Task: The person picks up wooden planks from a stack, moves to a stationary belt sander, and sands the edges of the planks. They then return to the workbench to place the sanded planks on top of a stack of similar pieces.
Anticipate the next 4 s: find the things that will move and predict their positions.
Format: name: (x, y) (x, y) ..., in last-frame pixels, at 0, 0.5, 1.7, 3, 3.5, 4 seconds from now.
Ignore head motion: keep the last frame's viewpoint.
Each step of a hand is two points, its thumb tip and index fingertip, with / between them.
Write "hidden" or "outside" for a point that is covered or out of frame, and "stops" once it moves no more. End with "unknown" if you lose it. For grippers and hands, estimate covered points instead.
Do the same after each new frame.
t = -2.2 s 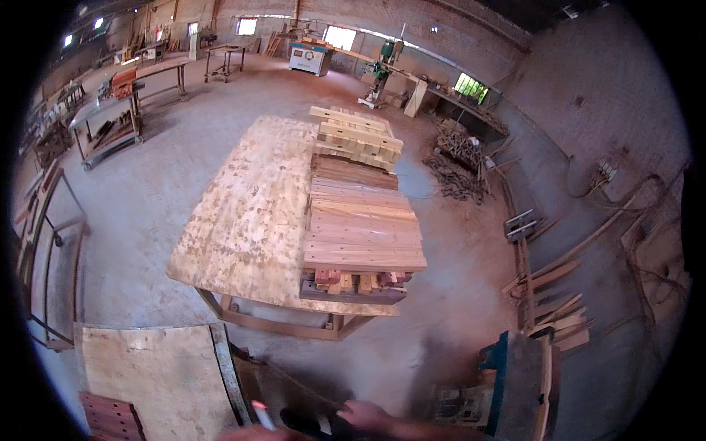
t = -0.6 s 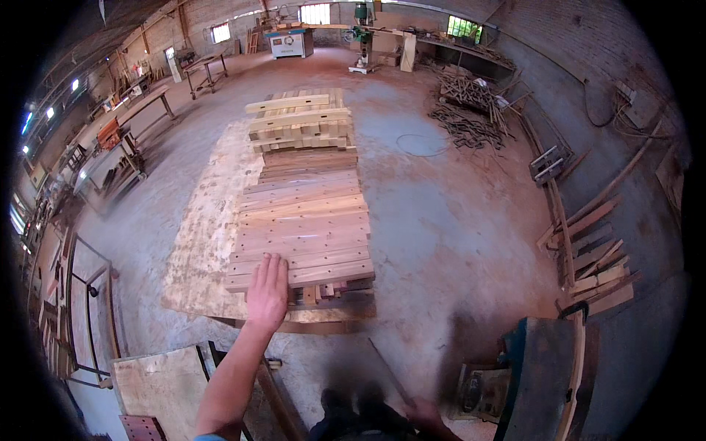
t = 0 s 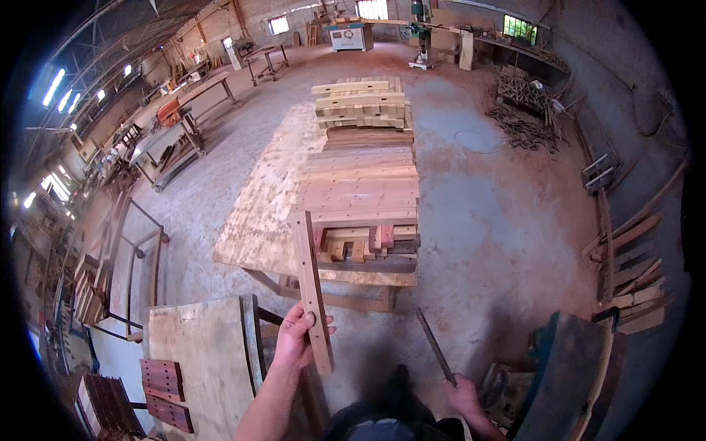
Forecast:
light wooden plank with mortises: (312, 292) (309, 366) outside outside (556, 429) (562, 417)
dark thin push stick: (437, 348) (437, 416) outside outside outside outside
left hand: (313, 315)/(316, 304) (298, 371)/(315, 367) outside outside/(546, 437) (552, 437)/(553, 422) (560, 422)/(558, 409)
right hand: (444, 383)/(449, 382) outside unknown

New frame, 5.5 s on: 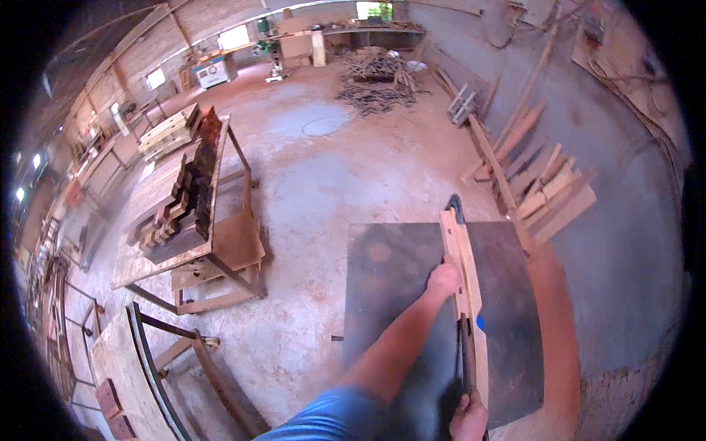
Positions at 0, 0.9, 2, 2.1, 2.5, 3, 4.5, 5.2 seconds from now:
light wooden plank with mortises: (455, 265) (390, 297) (179, 415) (173, 426) outside (162, 436) outside outside
dark thin push stick: (466, 362) (434, 384) (279, 422) (259, 423) (234, 419) (236, 391) (298, 347) (298, 344)
left hand: (454, 272)/(444, 261) (384, 314)/(388, 318) (194, 434)/(197, 433) (185, 438)/(188, 436) outside outside outside outside
right hand: (466, 397)/(469, 390) (447, 434)/(453, 426) outside outside outside/(266, 435) (257, 413)/(268, 406) (332, 363)/(329, 357) (334, 354)/(331, 349)

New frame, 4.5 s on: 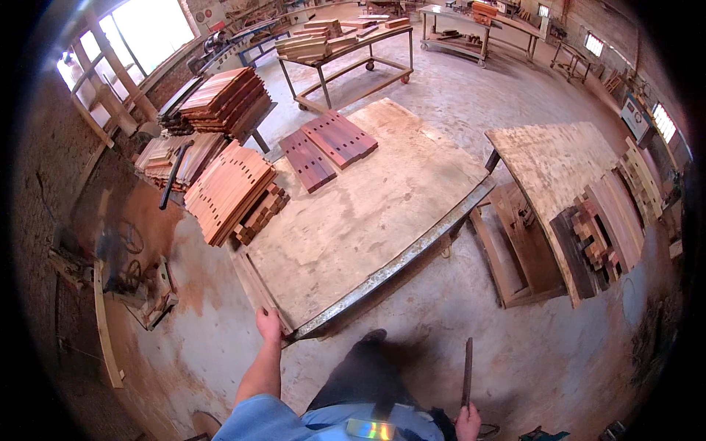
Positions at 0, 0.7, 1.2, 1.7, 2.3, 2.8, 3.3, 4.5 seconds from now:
light wooden plank with mortises: (606, 228) (606, 228) (606, 228) (606, 228) (606, 228) (606, 228) (605, 233) (531, 432)
dark thin push stick: (468, 375) (470, 372) (467, 374) (464, 374) (459, 376) (475, 400) (492, 404) outside
left hand: (273, 311)/(267, 308) (270, 311)/(263, 314) (271, 311)/(269, 314) (270, 313)/(266, 317) (271, 308)/(263, 306) (485, 256)/(489, 239) (594, 225)/(603, 214) (520, 423)/(521, 425)
right hand: (453, 409)/(458, 404) (460, 408)/(464, 404) (457, 410)/(461, 407) (457, 406)/(460, 404) (455, 409)/(458, 407) (462, 418)/(466, 412) (469, 429)/(468, 427) outside

